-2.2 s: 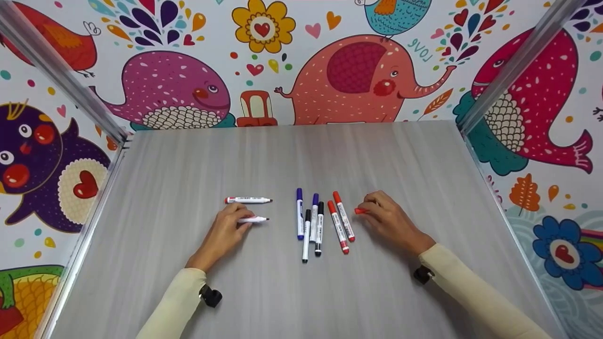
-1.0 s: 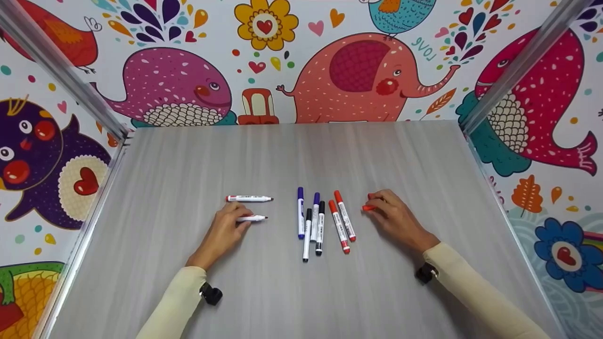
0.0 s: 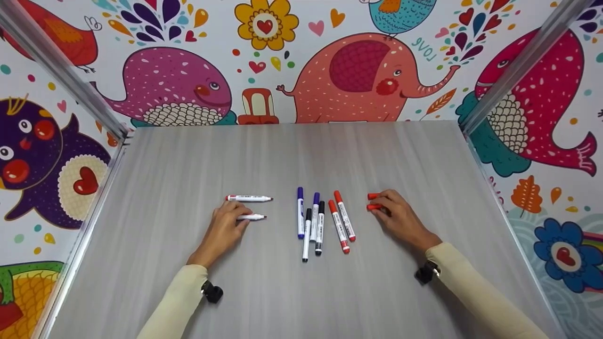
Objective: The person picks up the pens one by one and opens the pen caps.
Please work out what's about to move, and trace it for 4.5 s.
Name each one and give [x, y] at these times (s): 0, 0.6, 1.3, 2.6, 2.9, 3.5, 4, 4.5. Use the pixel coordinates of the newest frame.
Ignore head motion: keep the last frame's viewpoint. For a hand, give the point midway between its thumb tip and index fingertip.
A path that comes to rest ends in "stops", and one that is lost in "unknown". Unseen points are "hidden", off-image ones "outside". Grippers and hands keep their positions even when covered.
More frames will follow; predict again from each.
left hand: [250, 223] [250, 221] [257, 224] [276, 243] [284, 245] [291, 241] [295, 238] [300, 236]
right hand: [370, 213] [370, 213] [359, 209] [329, 204] [321, 203] [310, 202] [304, 200] [299, 202]

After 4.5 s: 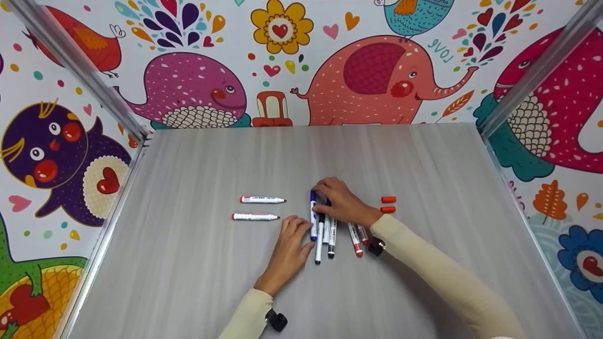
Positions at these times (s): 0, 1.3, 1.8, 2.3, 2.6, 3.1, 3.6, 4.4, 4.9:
white marker with blue end: [314, 216] [319, 219] [326, 223] stops
blue marker cap: [314, 196] [319, 197] [324, 198] [329, 201] [332, 204] [340, 208] [345, 215] [347, 222] [345, 225]
left hand: [312, 238] [317, 234] [326, 238] [330, 242] [330, 244] [330, 238] [332, 238] [331, 234] [330, 231]
right hand: [312, 204] [317, 204] [322, 205] [324, 208] [326, 211] [332, 214] [337, 220] [337, 229] [336, 234]

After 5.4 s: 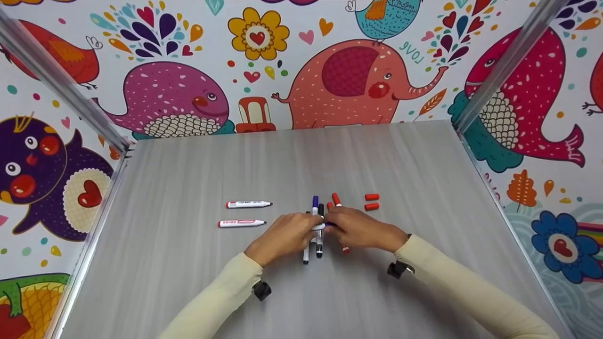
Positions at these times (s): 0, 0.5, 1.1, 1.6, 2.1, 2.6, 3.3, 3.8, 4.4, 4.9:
white marker with blue end: [316, 227] [315, 226] [310, 225] [289, 227] [278, 231] [267, 234] [250, 238] [242, 238] stops
blue marker cap: [330, 224] [330, 225] [329, 223] [342, 216] [346, 214] [354, 214] [363, 215] [370, 215] [375, 214] [376, 214]
left hand: [317, 235] [320, 234] [316, 230] [298, 234] [285, 237] [272, 241] [255, 245] [247, 244] stops
right hand: [324, 235] [324, 235] [327, 232] [334, 224] [344, 222] [352, 223] [361, 224] [367, 221] [371, 220] [373, 220]

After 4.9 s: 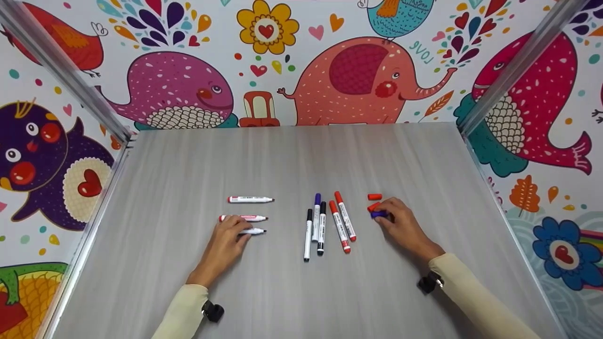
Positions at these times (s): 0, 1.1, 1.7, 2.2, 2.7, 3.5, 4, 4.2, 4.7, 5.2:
left hand: [250, 236] [255, 231] [266, 237] [281, 247] [291, 249] [305, 251] [311, 255] [312, 255] [308, 252] [315, 251]
right hand: [375, 220] [375, 218] [365, 214] [353, 213] [336, 214] [316, 216] [310, 217] stops

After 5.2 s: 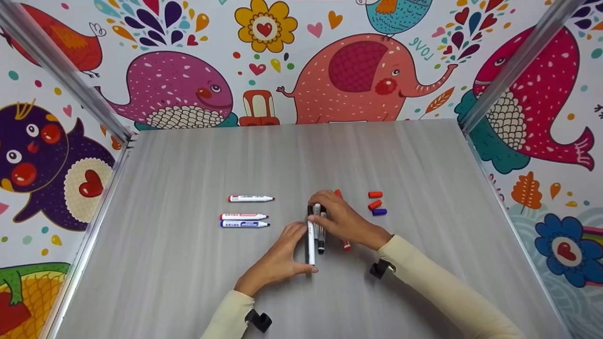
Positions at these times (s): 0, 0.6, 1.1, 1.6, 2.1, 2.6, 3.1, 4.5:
slim white marker with black end: [311, 238] [312, 235] [311, 234] [308, 227] [311, 222] [313, 223] [317, 225] [318, 226]
black marker cap: [310, 210] [314, 208] [319, 208] [325, 211] [330, 216] [332, 220] [332, 223] hidden
left hand: [315, 250] [316, 245] [316, 239] [313, 232] [315, 229] [318, 229] stops
right hand: [307, 218] [311, 215] [314, 213] [318, 216] [323, 222] [326, 227] [325, 232] [323, 233]

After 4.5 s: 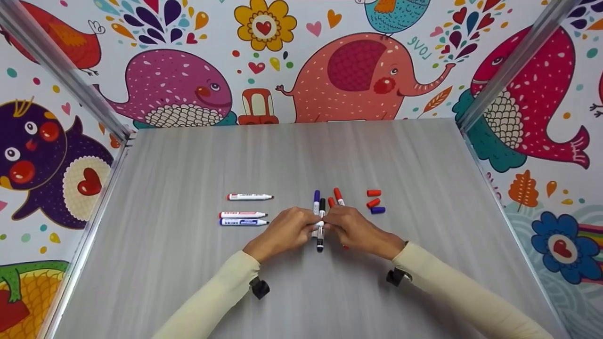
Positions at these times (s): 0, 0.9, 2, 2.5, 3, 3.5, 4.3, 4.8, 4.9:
slim white marker with black end: [317, 224] [318, 226] [293, 225] [283, 227] [271, 231] [258, 233] [253, 234] stops
black marker cap: hidden hidden [346, 217] [354, 216] [363, 220] [367, 223] [378, 222] stops
left hand: [318, 231] [318, 233] [297, 232] [285, 234] [273, 237] [259, 238] [253, 240] stops
right hand: [322, 231] [325, 232] [340, 226] [351, 223] [361, 227] [366, 230] [377, 227] stops

